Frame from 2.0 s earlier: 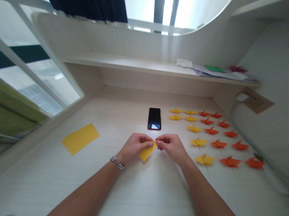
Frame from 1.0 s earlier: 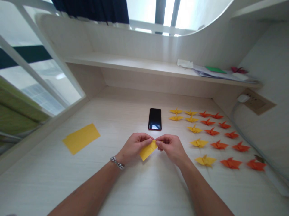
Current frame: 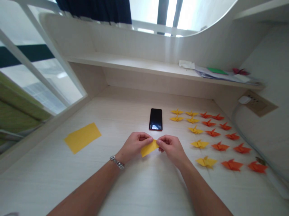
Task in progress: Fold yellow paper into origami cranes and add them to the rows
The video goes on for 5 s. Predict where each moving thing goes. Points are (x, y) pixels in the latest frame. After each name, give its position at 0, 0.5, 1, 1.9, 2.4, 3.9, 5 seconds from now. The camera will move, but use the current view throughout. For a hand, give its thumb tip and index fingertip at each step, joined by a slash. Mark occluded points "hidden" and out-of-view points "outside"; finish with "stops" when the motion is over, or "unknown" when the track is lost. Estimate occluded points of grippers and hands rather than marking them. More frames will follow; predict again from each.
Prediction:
folded yellow origami paper: (149, 148) (149, 147) (149, 148) (149, 146) (155, 154) (157, 143) (153, 152)
left hand: (154, 140)/(154, 142) (154, 139)/(154, 143) (153, 141)/(153, 145) (152, 138)/(151, 141) (147, 148)/(148, 150) (155, 143)/(154, 142) (153, 144)/(155, 144)
right hand: (156, 141)/(156, 144) (156, 142)/(156, 144) (160, 148)/(157, 150) (159, 141)/(158, 142) (164, 146)/(164, 149) (160, 140)/(159, 138) (158, 144)/(155, 143)

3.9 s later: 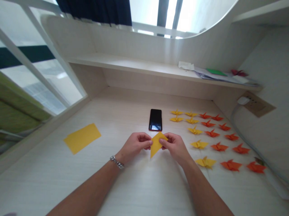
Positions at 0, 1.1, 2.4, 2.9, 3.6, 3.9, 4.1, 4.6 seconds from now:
folded yellow origami paper: (157, 143) (152, 152) (151, 149) (153, 147) (152, 143) stops
left hand: (155, 144)/(153, 143) (153, 145)/(155, 144) (154, 141)/(153, 137) (158, 139)/(159, 137) (159, 139)/(158, 137) (159, 139)/(159, 139) stops
right hand: (160, 140)/(159, 139) (157, 144)/(154, 143) (155, 144)/(155, 141) (157, 142)/(158, 139) (159, 139)/(161, 136) (159, 139)/(162, 137) (160, 140)/(163, 137) (167, 134)/(164, 135)

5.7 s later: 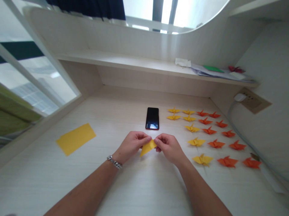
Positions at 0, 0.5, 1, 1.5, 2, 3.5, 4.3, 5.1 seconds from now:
folded yellow origami paper: (148, 147) (149, 144) (152, 148) (142, 136) (148, 148) (153, 144) (153, 137) (154, 137)
left hand: (153, 138)/(152, 143) (152, 136)/(151, 139) (154, 140)/(153, 144) (142, 129)/(141, 130) (151, 141)/(152, 142) (152, 142)/(151, 139) (155, 145)/(152, 140) (155, 145)/(152, 141)
right hand: (154, 140)/(154, 144) (156, 138)/(155, 142) (157, 144)/(155, 147) (163, 140)/(163, 141) (156, 140)/(155, 143) (160, 133)/(161, 139) (155, 138)/(155, 136) (155, 139)/(154, 138)

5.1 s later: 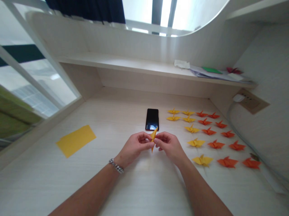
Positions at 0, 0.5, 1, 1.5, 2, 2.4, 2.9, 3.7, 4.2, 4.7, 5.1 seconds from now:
folded yellow origami paper: (154, 138) (157, 137) (155, 140) (155, 142) (156, 144) (157, 144) (157, 145) (153, 136) (152, 140) stops
left hand: (155, 146)/(152, 142) (157, 146)/(153, 139) (151, 136)/(153, 134) (153, 140)/(154, 134) (152, 142)/(152, 136) (153, 143)/(152, 137) (153, 141)/(152, 137) (150, 137)/(148, 132) (154, 142)/(153, 138) (154, 140)/(152, 137) (155, 141)/(154, 134)
right hand: (154, 140)/(154, 139) (158, 140)/(154, 138) (156, 141)/(154, 133) (154, 141)/(156, 136) (154, 143)/(156, 140) (155, 143)/(155, 140) (154, 143)/(155, 141) (156, 137)/(159, 131) (156, 138)/(156, 133) (157, 138)/(155, 132) (157, 138)/(155, 131)

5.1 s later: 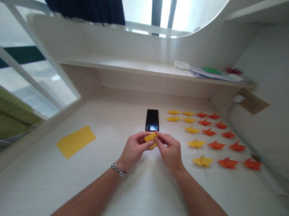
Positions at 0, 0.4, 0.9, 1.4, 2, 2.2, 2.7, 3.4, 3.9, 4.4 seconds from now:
folded yellow origami paper: (151, 140) (152, 142) (152, 144) (153, 147) (154, 148) (155, 145) (156, 143) (156, 145) (152, 148) (150, 142)
left hand: (155, 142)/(154, 135) (154, 139)/(155, 137) (154, 139)/(155, 138) (157, 143)/(158, 141) (156, 143)/(157, 143) (157, 144)/(156, 143) (158, 145)/(157, 139) (156, 141)/(156, 143) (155, 141)/(154, 141) (149, 135)/(148, 136)
right hand: (157, 139)/(155, 132) (156, 139)/(153, 133) (155, 139)/(153, 135) (155, 138)/(154, 139) (155, 139)/(155, 141) (158, 137)/(157, 139) (160, 135)/(159, 136) (158, 137)/(157, 138) (153, 141)/(153, 143) (151, 141)/(153, 142)

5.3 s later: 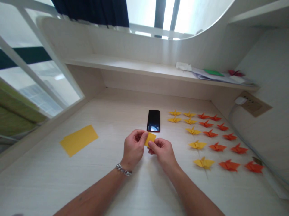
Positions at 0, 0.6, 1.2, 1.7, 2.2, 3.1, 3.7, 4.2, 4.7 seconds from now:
folded yellow origami paper: (150, 140) (150, 141) (151, 141) (153, 140) (152, 136) (151, 138) (154, 143) (154, 143) (153, 146)
left hand: (149, 133)/(147, 134) (149, 133)/(147, 134) (150, 135)/(149, 135) (154, 138)/(151, 134) (153, 137)/(149, 132) (152, 138)/(151, 131) (148, 132)/(148, 135) (153, 139)/(153, 139) (154, 143)/(153, 141)
right hand: (149, 141)/(150, 146) (153, 138)/(154, 142) (156, 136)/(155, 140) (159, 135)/(158, 138) (153, 139)/(154, 144) (153, 141)/(156, 146) (157, 138)/(158, 142) (158, 138)/(156, 140) (155, 144)/(154, 142)

